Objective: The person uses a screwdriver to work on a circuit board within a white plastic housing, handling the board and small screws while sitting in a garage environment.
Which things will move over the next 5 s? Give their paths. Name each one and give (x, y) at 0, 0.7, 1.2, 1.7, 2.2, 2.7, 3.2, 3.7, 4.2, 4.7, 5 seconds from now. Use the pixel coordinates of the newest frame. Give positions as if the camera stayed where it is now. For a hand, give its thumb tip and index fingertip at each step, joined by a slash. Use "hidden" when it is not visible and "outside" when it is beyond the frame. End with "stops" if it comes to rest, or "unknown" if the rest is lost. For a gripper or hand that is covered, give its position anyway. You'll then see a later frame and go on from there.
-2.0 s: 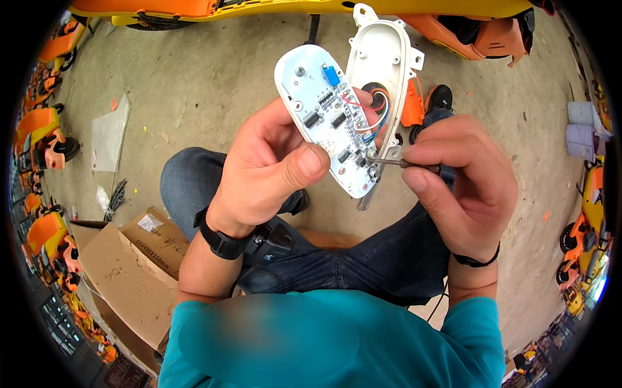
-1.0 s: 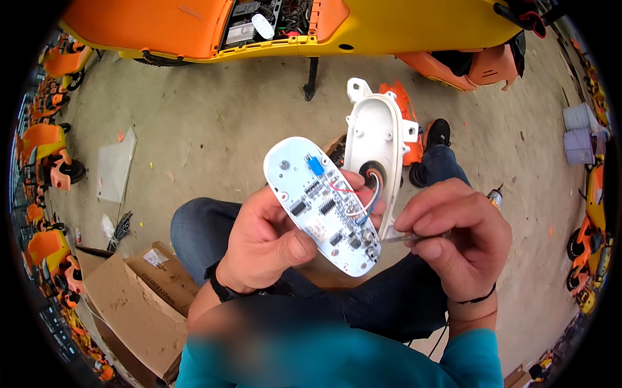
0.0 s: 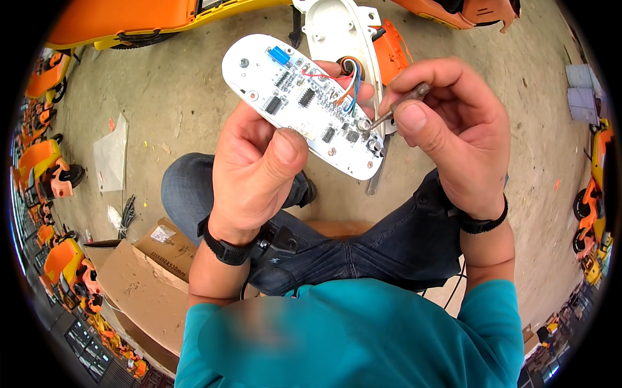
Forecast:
metal screwdriver bit: (398, 107) (399, 114) (405, 111) (402, 115) (403, 119) stops
left hand: (291, 140)/(318, 63) (297, 150)/(319, 65) (302, 167)/(319, 67) (302, 166)/(317, 70) (301, 165)/(317, 70) (300, 163)/(320, 71) (296, 158)/(320, 68) stops
right hand: (407, 111)/(399, 79) (410, 112)/(402, 81) (414, 108)/(407, 85) (412, 118)/(405, 88) (409, 125)/(405, 97) (410, 118)/(407, 90) (418, 118)/(411, 92) (414, 118)/(409, 90) (413, 118)/(406, 91) (414, 119)/(406, 93) (418, 119)/(410, 93)

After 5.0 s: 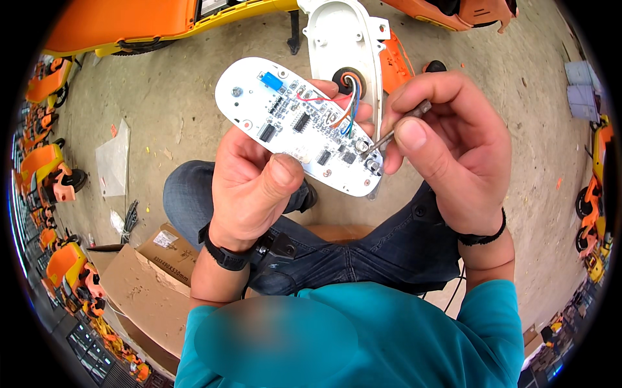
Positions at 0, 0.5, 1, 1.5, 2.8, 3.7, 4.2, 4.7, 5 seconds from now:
metal screwdriver bit: (397, 129) (395, 131) (396, 131) (410, 131) hidden (391, 117) (391, 120) (391, 125) (395, 116)
left hand: (288, 169)/(318, 80) (287, 166)/(318, 83) (291, 169)/(323, 89) (286, 167)/(327, 105) (292, 157)/(316, 77) (292, 163)/(316, 80) (294, 161)/(316, 82) (293, 166)/(319, 85) (292, 164)/(322, 81)
right hand: (407, 128)/(400, 102) (406, 129)/(398, 104) (403, 135)/(398, 108) (412, 146)/(406, 110) unknown

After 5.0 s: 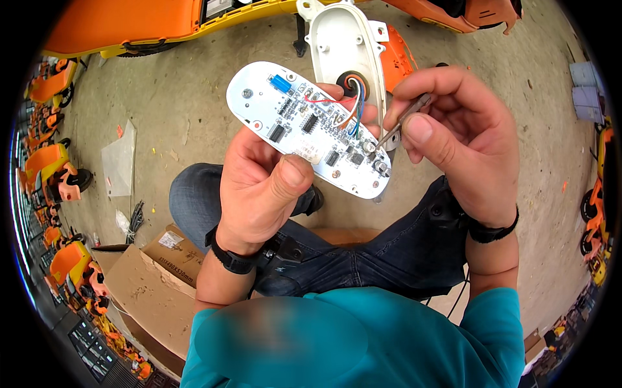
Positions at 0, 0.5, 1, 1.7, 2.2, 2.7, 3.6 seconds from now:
white oval circuit board: (308, 129) (309, 130) (309, 130) (311, 128) (308, 128) (307, 132) (300, 117)
white plastic housing: (346, 68) (350, 69) (348, 68) (347, 69) (346, 67) (347, 66) (328, 57)
metal screwdriver bit: (402, 122) (403, 127) (403, 127) (406, 130) (403, 130) (418, 136) (447, 81)
left hand: (298, 173)/(329, 85) (301, 172)/(329, 87) (298, 173)/(329, 86) (296, 159)/(329, 83) (292, 163)/(329, 86) (288, 167)/(325, 88) (274, 136)/(312, 81)
right hand: (414, 125)/(403, 89) (410, 130)/(401, 94) (409, 134)/(403, 103) (415, 130)/(414, 102) (411, 135)/(412, 109) (423, 140)/(426, 119) (458, 77)/(446, 66)

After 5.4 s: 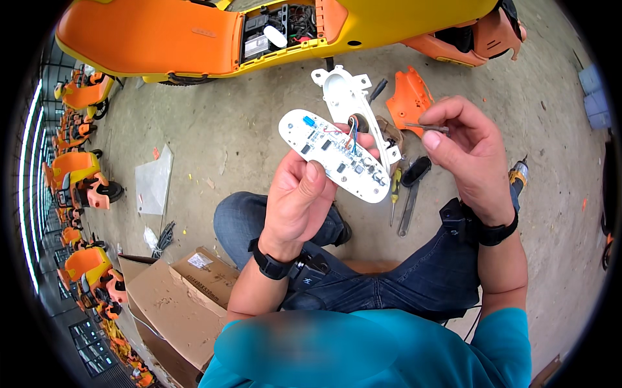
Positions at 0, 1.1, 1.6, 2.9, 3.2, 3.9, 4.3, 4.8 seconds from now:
white oval circuit board: (334, 155) hidden (336, 158) (336, 160) (335, 161) (338, 171) stops
metal screwdriver bit: (427, 127) (423, 127) (424, 132) (424, 138) (424, 136) (420, 162) (410, 178) (408, 172)
right hand: (431, 139)/(424, 118) (431, 132)/(422, 116) (433, 131)/(426, 123) (435, 134)/(425, 127) (433, 134)/(424, 127) (429, 164)/(420, 148) (417, 181)/(409, 165) (415, 173)/(408, 162)

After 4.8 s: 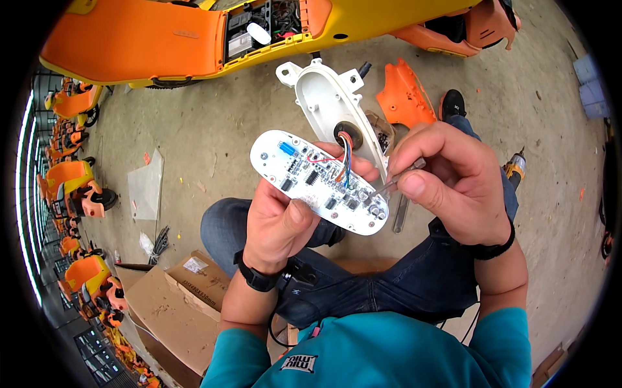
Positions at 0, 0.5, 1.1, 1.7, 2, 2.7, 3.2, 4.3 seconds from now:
metal screwdriver bit: (397, 179) (395, 176) (394, 182) (390, 182) (391, 181) (412, 148) (417, 151) (410, 167)
right hand: (404, 181)/(396, 168) (401, 176)/(393, 164) (402, 182)/(395, 169) (398, 184)/(389, 169) (398, 182)/(391, 169) (428, 140)/(418, 138) (426, 147)/(419, 141) (419, 169)/(413, 154)

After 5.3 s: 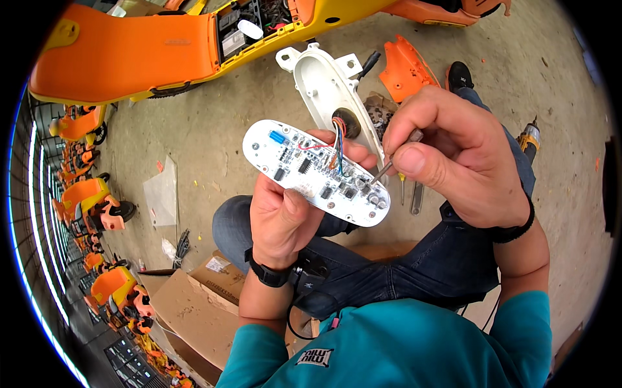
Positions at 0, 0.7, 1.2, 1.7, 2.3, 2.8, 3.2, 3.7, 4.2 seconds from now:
right hand: (399, 159)/(396, 149) (398, 167)/(395, 155) (398, 168)/(394, 157) (400, 164)/(394, 152) (400, 164)/(396, 153) (401, 171)/(400, 158) stops

